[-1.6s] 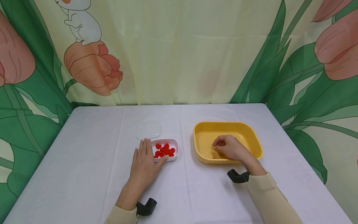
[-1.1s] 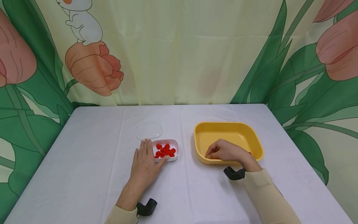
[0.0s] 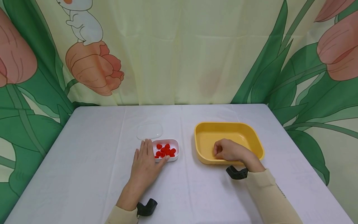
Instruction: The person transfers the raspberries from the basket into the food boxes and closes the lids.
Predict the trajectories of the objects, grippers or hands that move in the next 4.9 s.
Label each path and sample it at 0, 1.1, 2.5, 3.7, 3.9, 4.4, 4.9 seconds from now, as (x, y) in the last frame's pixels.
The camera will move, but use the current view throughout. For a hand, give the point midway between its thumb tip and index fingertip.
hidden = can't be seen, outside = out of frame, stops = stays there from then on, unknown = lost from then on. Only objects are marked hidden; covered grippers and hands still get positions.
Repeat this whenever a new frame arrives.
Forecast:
red raspberry: hidden (214, 143) (191, 139) (169, 145) (167, 145) (163, 147) hidden
right hand: (217, 157) (215, 140) (192, 138) (171, 145) (168, 146) (164, 146) (169, 146)

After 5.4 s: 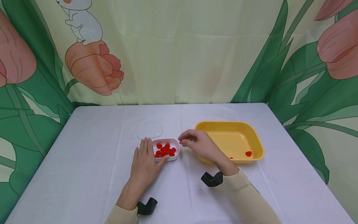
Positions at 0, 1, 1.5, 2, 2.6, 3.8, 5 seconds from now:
red raspberry: (248, 154) hidden hidden hidden hidden hidden (234, 153)
right hand: (182, 142) (213, 137) (226, 140) (234, 146) (240, 152) (233, 156) (237, 154)

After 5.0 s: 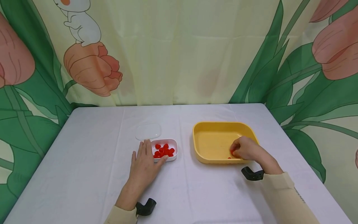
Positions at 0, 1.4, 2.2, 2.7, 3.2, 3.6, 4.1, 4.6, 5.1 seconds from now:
red raspberry: (232, 152) (225, 142) (209, 138) (195, 138) (181, 140) (176, 143) (169, 145) stops
right hand: (235, 154) (227, 141) (211, 137) (197, 137) (184, 141) (178, 143) (176, 146) (184, 143) (200, 141)

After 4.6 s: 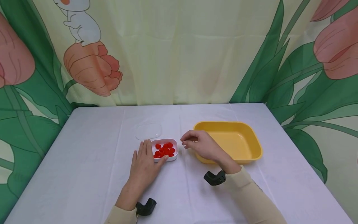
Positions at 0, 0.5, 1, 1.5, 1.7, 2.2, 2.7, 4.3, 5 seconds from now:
red raspberry: hidden hidden hidden hidden hidden hidden (226, 151) (225, 142) (218, 137)
right hand: (184, 143) (200, 141) (209, 157) (225, 153) (230, 156) (228, 156) (225, 144) (226, 142) (221, 136)

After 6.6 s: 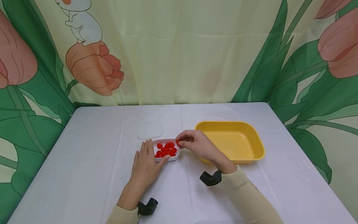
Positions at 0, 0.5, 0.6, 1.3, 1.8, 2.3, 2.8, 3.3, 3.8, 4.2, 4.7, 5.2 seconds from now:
red raspberry: (178, 143) (171, 145) (171, 144) hidden hidden hidden hidden hidden hidden hidden hidden hidden
clear plastic lid: (150, 130) (150, 130) (150, 130) (150, 130) (150, 130) (150, 130) (151, 131) (152, 130) (154, 129) (157, 126) (160, 126) (163, 130)
left hand: (160, 150) (160, 150) (160, 150) (160, 151) (145, 134) (136, 125) (140, 127) (140, 128) (141, 124) (144, 123) (147, 124) (149, 126)
right hand: (180, 143) (171, 145) (170, 145) (172, 139) (168, 126) (166, 125) (164, 126) (165, 125) (170, 119) (174, 117) (175, 119) (177, 127)

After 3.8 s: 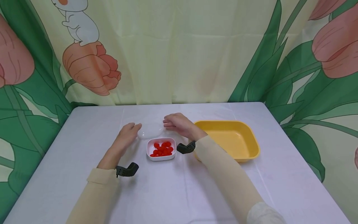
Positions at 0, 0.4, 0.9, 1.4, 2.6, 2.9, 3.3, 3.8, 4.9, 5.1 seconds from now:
clear plastic lid: (151, 129) (154, 125) (157, 125) (159, 130) (160, 144) (160, 146) stops
left hand: (138, 124) (141, 123) (144, 123) (146, 125) (150, 146) (150, 149) stops
right hand: (166, 118) (170, 117) (172, 119) (174, 126) (172, 149) (172, 151) (172, 152) (173, 153) (172, 147) (171, 148)

